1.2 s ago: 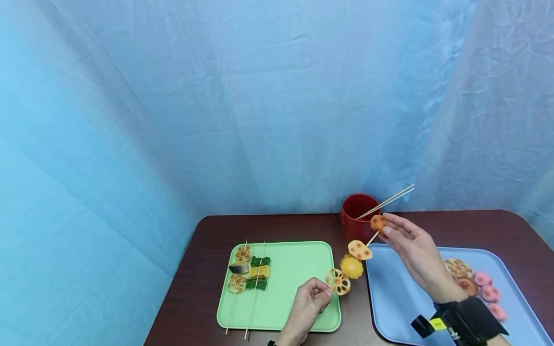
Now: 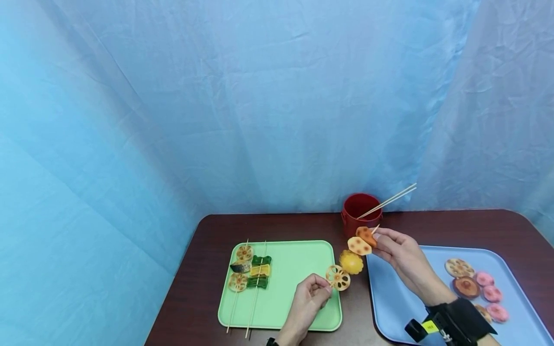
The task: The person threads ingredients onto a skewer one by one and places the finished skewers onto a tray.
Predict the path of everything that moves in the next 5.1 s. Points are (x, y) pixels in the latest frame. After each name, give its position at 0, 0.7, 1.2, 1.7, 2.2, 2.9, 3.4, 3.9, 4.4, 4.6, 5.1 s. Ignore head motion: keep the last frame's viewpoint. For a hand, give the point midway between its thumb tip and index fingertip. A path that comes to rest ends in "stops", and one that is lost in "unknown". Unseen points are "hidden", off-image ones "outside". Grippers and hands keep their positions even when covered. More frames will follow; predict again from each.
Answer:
bamboo skewer with lotus root, yellow ball and potato slice: (351, 261) (346, 262) (340, 260) (314, 260) (286, 267) (280, 269) stops
orange-brown grilled food piece: (366, 235) (362, 236) (352, 233) (325, 234) (292, 240) (281, 246) stops
left hand: (333, 286) (328, 284) (322, 285) (302, 288) (279, 298) (279, 302) (275, 280) (317, 256) (336, 255) (340, 255) (339, 260)
right hand: (372, 231) (366, 234) (356, 230) (346, 231) (362, 237) (364, 240) (371, 242) (389, 247) (406, 228) (409, 210) (406, 194)

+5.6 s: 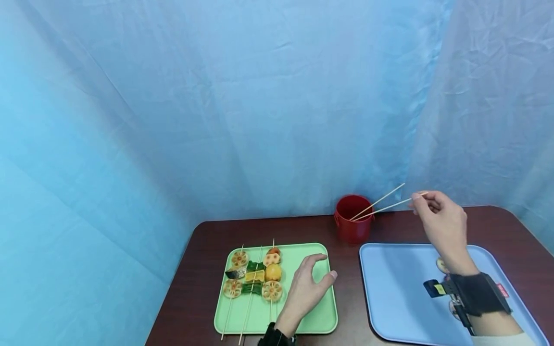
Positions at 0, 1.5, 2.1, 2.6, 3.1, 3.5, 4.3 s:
bamboo skewer: (390, 207) (317, 246) (308, 250) (299, 241) (309, 248) (313, 250) (316, 256)
left hand: (332, 261) (326, 248) (320, 250) (308, 247) (311, 256) (312, 260) (314, 269)
right hand: (413, 198) (365, 257) (356, 261) (389, 250) (428, 242) (445, 254) (443, 261)

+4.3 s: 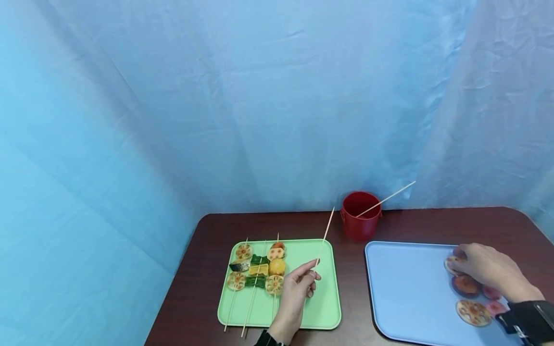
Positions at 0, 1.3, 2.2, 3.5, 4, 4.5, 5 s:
bamboo skewer: (320, 253) (324, 255) (333, 265) (345, 274) stops
lotus root slice: (454, 265) (444, 251) (403, 241) (387, 234) (385, 234) (383, 235) (380, 238)
left hand: (318, 265) (321, 272) (324, 283) (333, 290) stops
right hand: (452, 263) (440, 244) (405, 230) (392, 225) (390, 225) (387, 224) (382, 228)

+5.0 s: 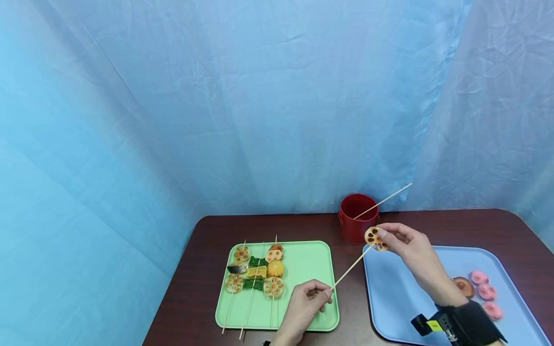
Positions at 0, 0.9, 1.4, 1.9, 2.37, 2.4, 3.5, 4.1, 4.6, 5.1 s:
bamboo skewer: (344, 275) (351, 267) (349, 266) (347, 266) (346, 266) (346, 265) (331, 265) stops
lotus root slice: (377, 238) (363, 249) (356, 256) (346, 266) (343, 269) (343, 269) (330, 267) stops
brown mushroom cap: (464, 286) (464, 286) (464, 286) (464, 286) (464, 286) (464, 286) (464, 286) (461, 288) (460, 288) (453, 277)
left hand: (334, 290) (342, 283) (343, 283) (343, 280) (342, 280) (342, 280) (330, 278) stops
right hand: (379, 229) (365, 239) (357, 246) (347, 255) (348, 258) (349, 257) (435, 258) (453, 279) (455, 287) (445, 273)

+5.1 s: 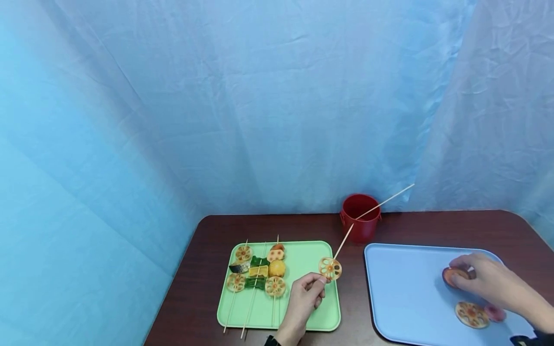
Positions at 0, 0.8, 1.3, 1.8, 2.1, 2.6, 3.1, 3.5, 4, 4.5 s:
bamboo skewer: (331, 266) (333, 267) (340, 273) (350, 277) stops
lotus root slice: (330, 269) (332, 271) (338, 276) (345, 283) (345, 284) (346, 286) (345, 284) (346, 282) stops
brown mushroom cap: (455, 278) (406, 259) (393, 251) (388, 247) (385, 246) (382, 245) (378, 245) (373, 250) (366, 254) (359, 262)
right hand: (448, 275) (404, 252) (395, 241) (388, 239) (385, 238) (384, 238) (379, 239) (373, 243) (367, 249) (360, 254)

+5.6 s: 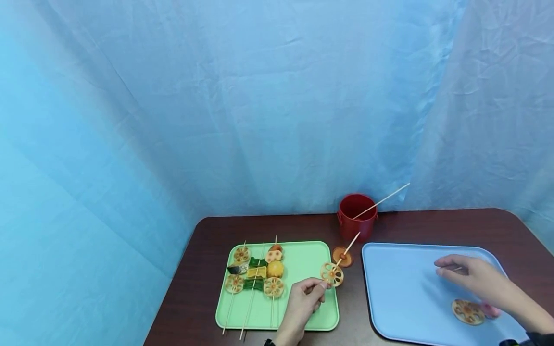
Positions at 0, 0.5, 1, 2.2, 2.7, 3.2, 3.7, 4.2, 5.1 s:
bamboo skewer: (334, 270) (331, 268) (331, 267) (331, 267) (334, 270) (337, 271) (340, 271) (342, 273) (346, 275)
lotus root slice: (332, 275) (329, 272) (329, 272) (329, 272) (332, 275) (335, 277) (336, 278) (339, 279) (342, 280)
brown mushroom cap: (342, 257) (338, 255) (338, 254) (338, 254) (341, 256) (346, 260) (348, 261) (350, 262) (354, 264)
lotus root slice: (467, 311) (467, 311) (467, 311) (457, 302) (442, 285) (418, 262) (405, 241) (393, 234) (382, 231)
right hand: (435, 267) (454, 289) (453, 303) (449, 299) (435, 284) (415, 260) (407, 237) (397, 229) (387, 228)

